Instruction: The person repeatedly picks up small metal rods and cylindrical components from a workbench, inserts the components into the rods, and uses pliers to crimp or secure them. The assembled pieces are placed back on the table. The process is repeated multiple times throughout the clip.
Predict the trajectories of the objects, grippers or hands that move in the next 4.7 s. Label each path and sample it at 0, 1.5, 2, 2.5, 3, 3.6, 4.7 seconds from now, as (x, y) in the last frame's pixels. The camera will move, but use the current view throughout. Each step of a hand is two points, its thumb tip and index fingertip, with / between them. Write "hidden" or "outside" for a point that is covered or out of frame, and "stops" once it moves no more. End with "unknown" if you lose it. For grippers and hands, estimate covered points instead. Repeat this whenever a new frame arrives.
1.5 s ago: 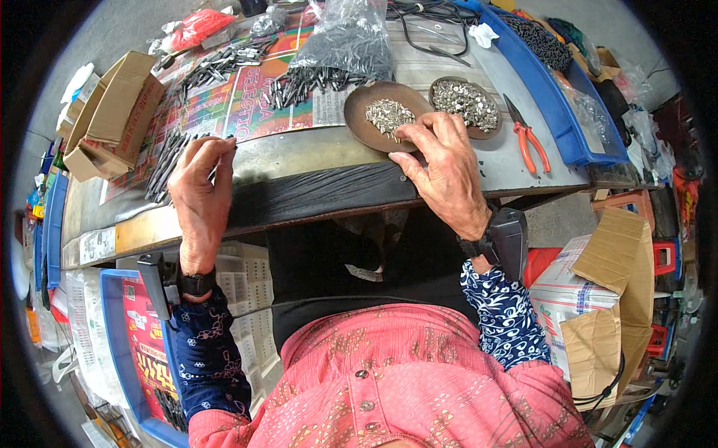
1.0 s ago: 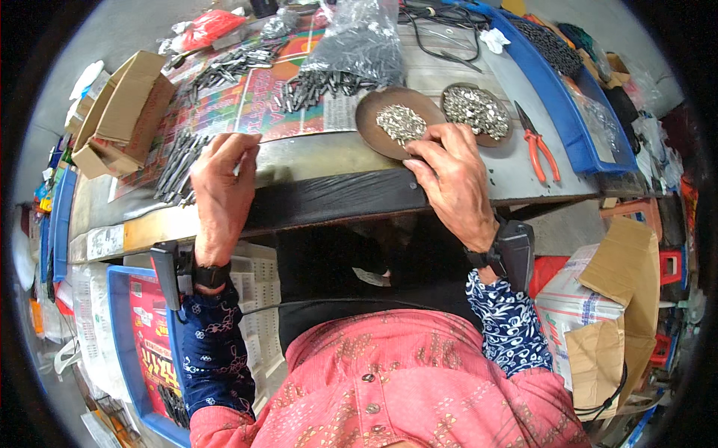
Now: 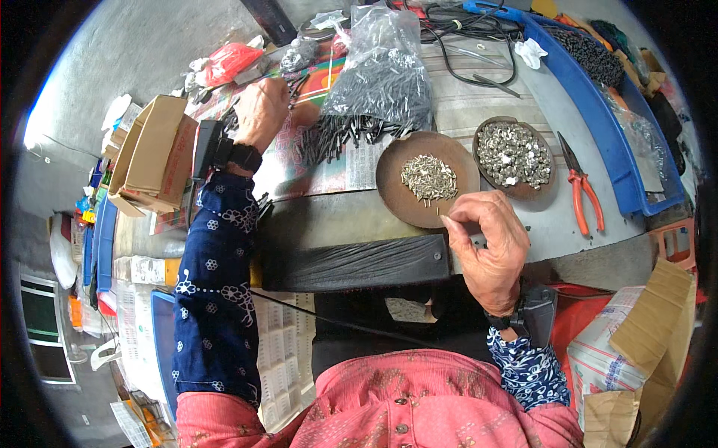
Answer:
thin dark metal rod: hidden (381, 276) (393, 292) (390, 282) (401, 283) stops
tiny silver pin: (442, 216) (404, 269) (406, 274) (403, 278) (409, 278) stops
left hand: (286, 91)/(282, 94) (380, 305)/(380, 283) (391, 322)/(392, 296) (384, 315)/(382, 292) (393, 314)/(391, 292) (392, 319)/(391, 296) (390, 313)/(395, 294)
right hand: (449, 218)/(460, 214) (427, 278)/(415, 270) (417, 275)/(416, 267) (414, 276)/(413, 272) (416, 277)/(425, 263) (413, 278)/(423, 261) (411, 279)/(410, 264)

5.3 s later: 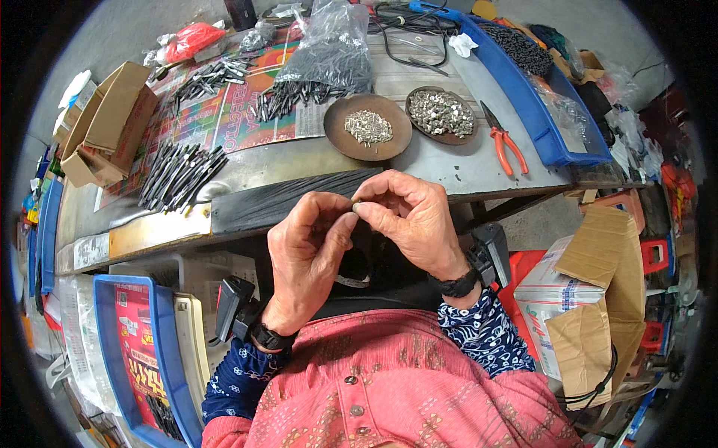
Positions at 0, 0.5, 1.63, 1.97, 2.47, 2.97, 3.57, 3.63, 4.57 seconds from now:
thin dark metal rod: (351, 205) hidden hidden hidden (302, 198) (326, 209) (345, 216) stops
short black cylindrical component: hidden hidden hidden (296, 102) (305, 198) (329, 207) (351, 208) (350, 209) (345, 212)
left hand: (353, 216)/(349, 209) (350, 211)/(344, 216) (305, 212)/(300, 219) (293, 207)/(288, 214) (293, 201)/(294, 209) (320, 212)/(322, 219) (335, 225)/(335, 226) (336, 226)/(336, 226) (335, 219)/(332, 227)
right hand: (358, 208)/(356, 196) (367, 193)/(367, 190) (314, 100)/(325, 97) (304, 104)/(312, 98) (318, 198)/(311, 190) (332, 211)/(332, 199) (348, 189)/(351, 192) (346, 189)/(348, 189) (338, 197)/(344, 197)

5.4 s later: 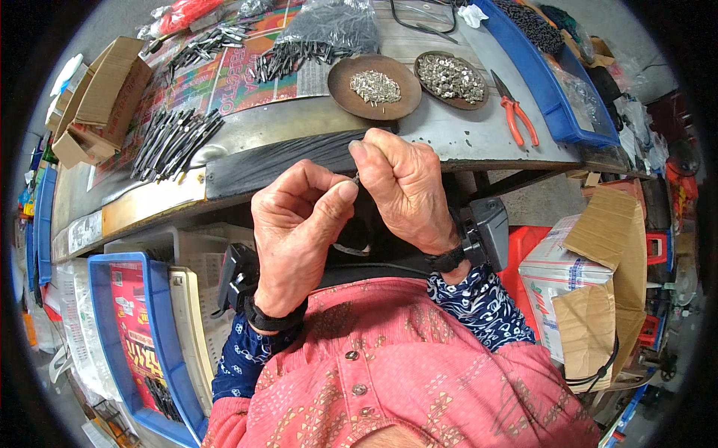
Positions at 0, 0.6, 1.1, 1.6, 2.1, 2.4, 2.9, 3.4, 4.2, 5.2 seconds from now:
orange-handled pliers: (509, 106) (512, 105) (512, 111) (390, 111) (404, 101) (388, 122) (508, 101) (508, 109) stops
thin dark metal rod: (356, 179) (337, 144) (339, 120) (346, 127) (351, 125) (352, 129) (344, 125) (349, 144) (343, 141) (370, 153)
left hand: (352, 185)/(345, 194) (329, 153)/(330, 151) (334, 133)/(334, 129) (339, 137)/(338, 137) (342, 138)/(338, 139) (343, 136)/(338, 139) (335, 138)/(335, 139) (340, 159)/(343, 150) (339, 164)/(337, 146) (358, 182)/(363, 163)
right hand: (347, 149)/(374, 166) (499, 104)/(508, 107) (508, 115)/(525, 106) (412, 126)/(424, 102) (406, 131)/(417, 110) (384, 140)/(389, 118) (501, 111)/(511, 116) (501, 116)/(516, 115) (447, 112)/(452, 94) (379, 173)/(378, 163)

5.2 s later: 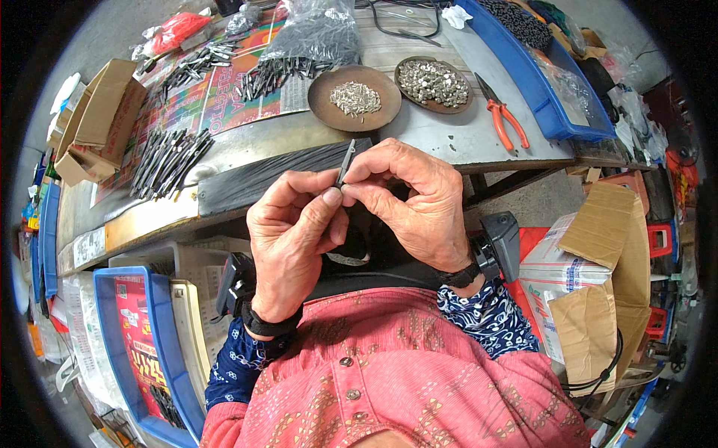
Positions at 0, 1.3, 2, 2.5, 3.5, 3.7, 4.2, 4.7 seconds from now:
thin dark metal rod: (344, 166) (338, 171) (331, 174) (333, 174) (325, 173) (325, 174) (327, 169) (325, 167)
small silver metal clip: (341, 186) (332, 190) (328, 192) (329, 191) (319, 195) hidden hidden hidden
left hand: (334, 195)/(337, 177) (324, 199)/(327, 185) (319, 200)/(323, 186) (322, 204)/(325, 191) (314, 205)/(318, 193) (313, 207)/(316, 195) (316, 201)/(318, 191) (319, 199)/(321, 190)
right hand: (355, 185)/(353, 175) (340, 191)/(350, 173) (344, 198)/(343, 174) (336, 192)/(342, 183) (311, 188)/(339, 128) (310, 201)/(334, 155) (309, 186)/(336, 184) (314, 183)/(337, 184)

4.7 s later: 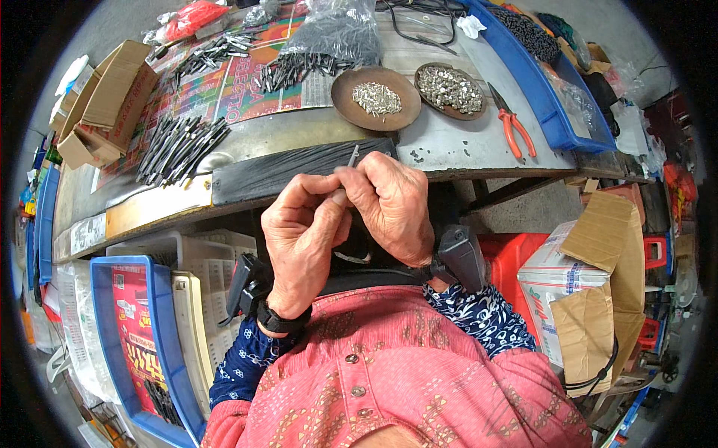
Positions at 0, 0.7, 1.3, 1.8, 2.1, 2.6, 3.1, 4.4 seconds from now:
thin dark metal rod: (350, 162) (351, 167) (303, 170) (314, 166) (367, 143) (354, 164) (354, 163) hidden
left hand: (342, 193)/(345, 184) (341, 194)/(341, 184) (278, 195)/(294, 177) (293, 186)/(306, 171) (341, 167)/(350, 159) (336, 186)/(342, 174) (336, 195)/(335, 186) (160, 138)/(160, 134)
right hand: (338, 177)/(360, 180) (334, 186)/(360, 184) (377, 147)/(393, 153) (374, 148)/(392, 155) (374, 144)/(390, 151) (346, 184)/(363, 174) (339, 175)/(357, 183) (385, 139)/(388, 116)

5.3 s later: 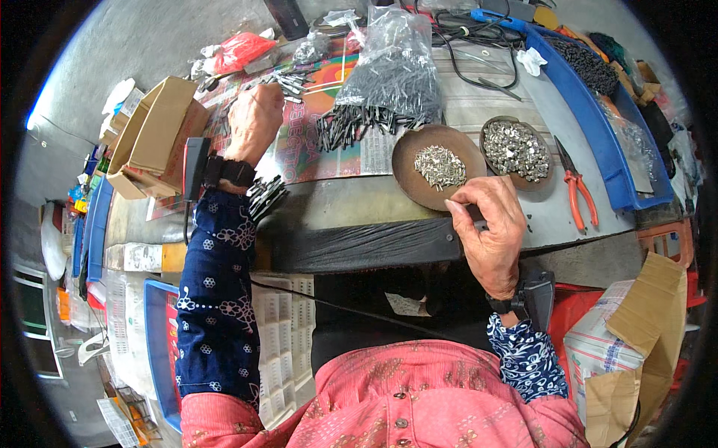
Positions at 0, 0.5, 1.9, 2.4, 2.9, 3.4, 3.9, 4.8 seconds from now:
thin dark metal rod: hidden hidden (297, 104) (372, 203) (409, 264) (409, 263) (409, 263) (412, 270)
tiny silver pin: (447, 200) (441, 207) (452, 203) (439, 229) (421, 251) (420, 257) stops
left hand: (279, 97)/(278, 99) (301, 95)/(284, 94) (290, 116)/(287, 120) (371, 223)/(372, 209) (409, 286)/(411, 266) unknown
right hand: (454, 202)/(461, 197) (448, 209)/(457, 202) (460, 204)/(467, 200) (449, 233)/(451, 224) (436, 258)/(430, 249) (430, 259)/(431, 250) (431, 257)/(431, 249) (422, 267)/(419, 253)

